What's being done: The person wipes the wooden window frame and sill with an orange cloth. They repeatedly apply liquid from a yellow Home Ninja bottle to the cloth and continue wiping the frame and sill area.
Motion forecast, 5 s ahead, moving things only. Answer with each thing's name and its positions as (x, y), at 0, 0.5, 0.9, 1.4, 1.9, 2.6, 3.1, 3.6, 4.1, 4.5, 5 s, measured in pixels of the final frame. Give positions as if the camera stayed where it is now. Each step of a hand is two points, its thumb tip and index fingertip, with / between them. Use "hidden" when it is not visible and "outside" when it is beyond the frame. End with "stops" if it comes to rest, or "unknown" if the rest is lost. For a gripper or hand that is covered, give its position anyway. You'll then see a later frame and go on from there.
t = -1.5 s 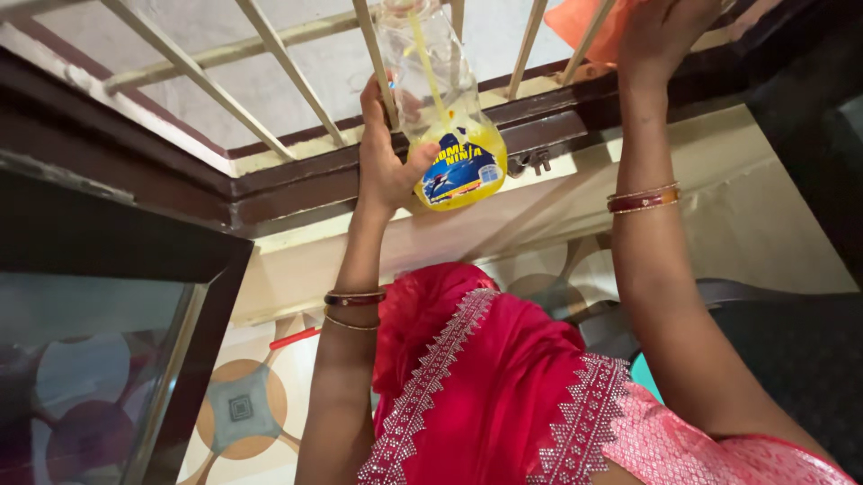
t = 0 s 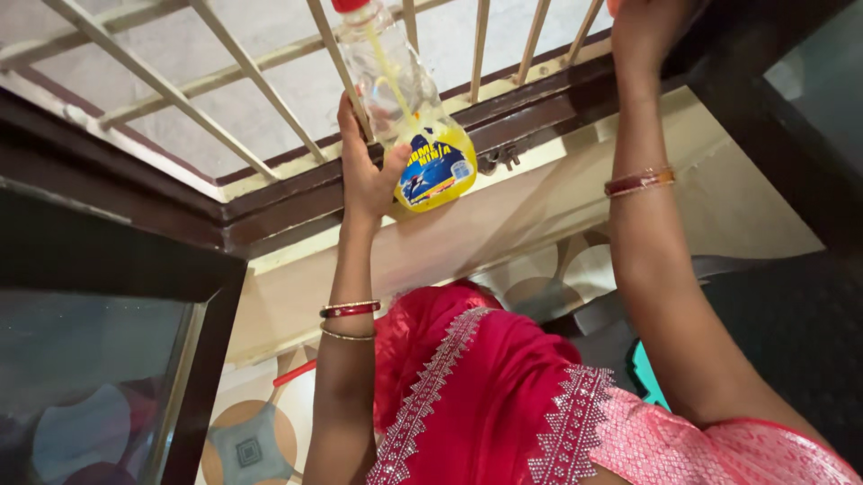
orange cloth: hidden (614, 21) (578, 53) (531, 96) (496, 88) (503, 96) (614, 46) (566, 61) (477, 124) (499, 151) (320, 250)
yellow Home Ninja spray bottle: (413, 121) (415, 119) (416, 134) (414, 135) (405, 123) (404, 129) (403, 126) (402, 118) (400, 120) (391, 134) (405, 128)
left hand: (407, 147)/(352, 87) (412, 146)/(357, 86) (411, 147)/(354, 88) (407, 145)/(349, 92) (406, 154)/(351, 91) (404, 155)/(347, 93) (403, 153)/(349, 91) (403, 151)/(352, 87) (403, 149)/(345, 93) (390, 169)/(331, 112) (330, 256)/(291, 223)

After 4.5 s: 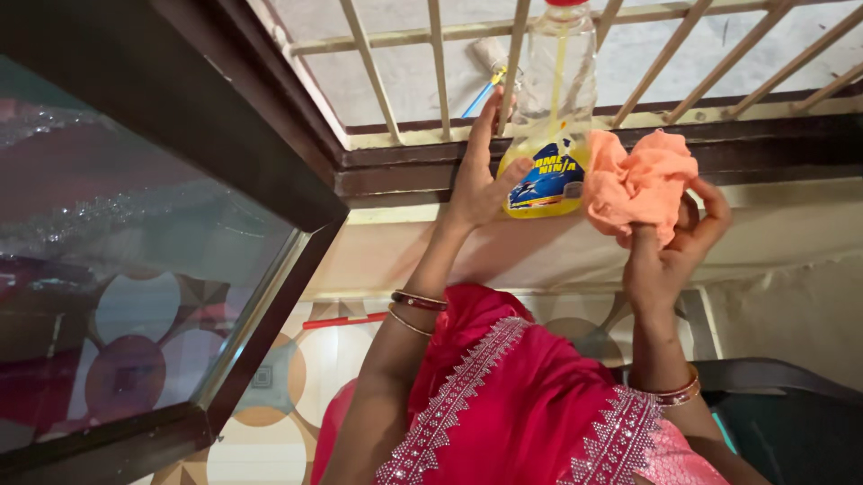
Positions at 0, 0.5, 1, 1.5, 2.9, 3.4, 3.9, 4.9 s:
orange cloth: (639, 183) (442, 211) (472, 84) (470, 110) (451, 120) (450, 164) (421, 179) (391, 101)
yellow Home Ninja spray bottle: (552, 128) (568, 127) (575, 105) (575, 109) (588, 126) (506, 111) stops
left hand: (529, 161)/(494, 91) (452, 219)/(424, 176) (486, 95)/(446, 56) (481, 125)/(454, 83) (454, 139)/(425, 103) (441, 189)/(432, 150) (426, 197)/(427, 176) (382, 123)/(367, 99)
right hand: (645, 218)/(691, 189) (495, 250)/(499, 226) (558, 157)/(598, 119) (559, 164)/(595, 122) (584, 161)/(625, 116) (708, 150)/(692, 132) (726, 104)/(705, 92) (720, 81)/(705, 75)

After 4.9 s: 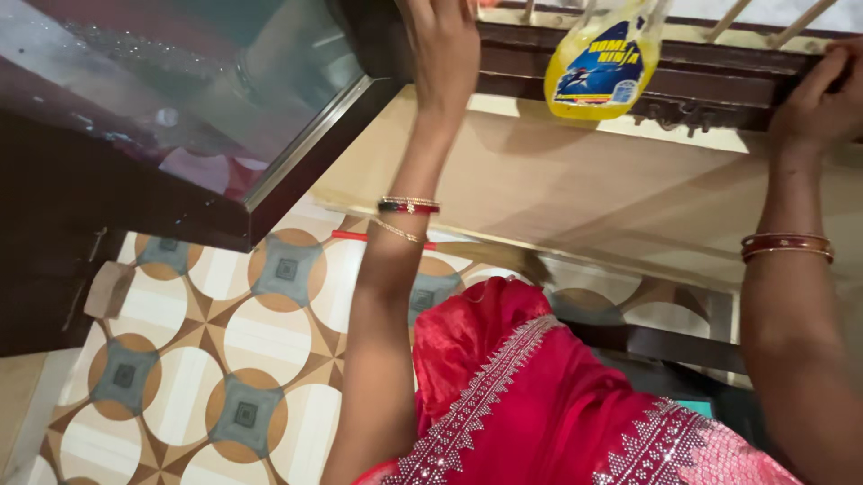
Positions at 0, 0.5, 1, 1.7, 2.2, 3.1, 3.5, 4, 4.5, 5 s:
orange cloth: (483, 5) outside outside outside (460, 22) (541, 234) (783, 176) (736, 117) outside outside
left hand: (465, 30)/outside outside outside outside (473, 48)/(484, 18) (539, 251)/(543, 230) (510, 158)/(522, 135) (556, 26)/outside (572, 13)/outside (565, 16)/outside
right hand: (842, 63)/(826, 54) (816, 81)/(805, 76) (805, 79)/(794, 67) (805, 79)/(792, 74) (819, 75)/(807, 71) (543, 257)/(551, 224) (786, 211)/(812, 181) (668, 136)/(739, 95) (853, 141)/outside outside

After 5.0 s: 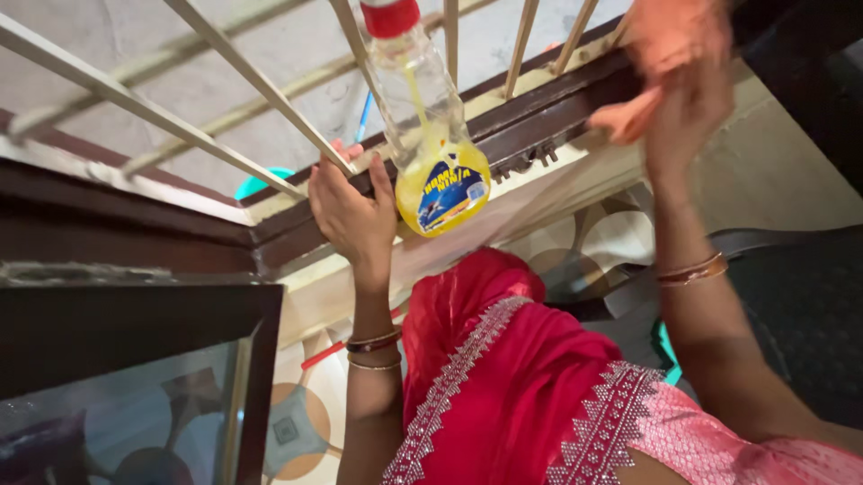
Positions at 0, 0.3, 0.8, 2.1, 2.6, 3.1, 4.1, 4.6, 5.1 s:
orange cloth: (663, 54) (654, 7) (645, 49) hidden (256, 126) (256, 131) (336, 239) (329, 245) (290, 164)
left hand: (376, 157)/(334, 140) (379, 159)/(333, 140) (382, 163)/(338, 142) (402, 207)/(376, 169) (357, 288)/(355, 276) (360, 292)/(358, 281) (388, 299)/(354, 277) (369, 349)/(324, 335) (348, 330)/(319, 313)
right hand: (658, 78)/(671, 39) outside outside unknown

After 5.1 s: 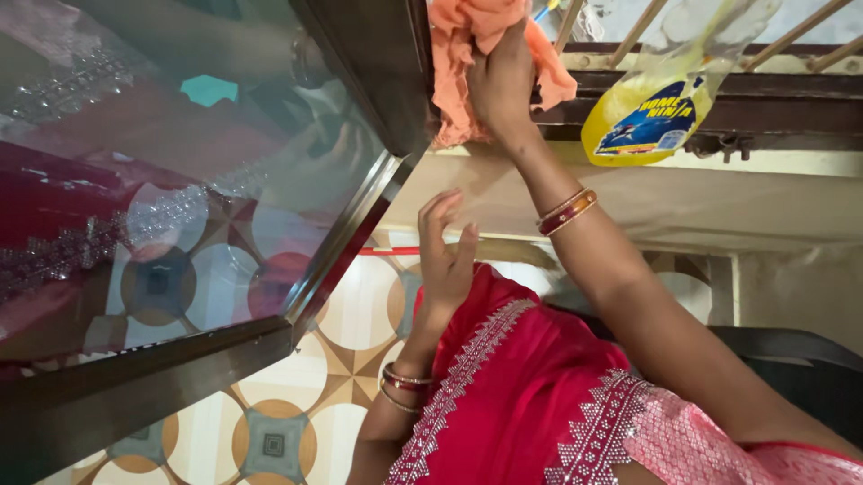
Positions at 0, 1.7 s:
orange cloth: (483, 57) (718, 64)
left hand: (475, 223)/(459, 194) (565, 61)/(537, 18)
right hand: (484, 55)/(523, 11) (758, 21)/(756, 34)

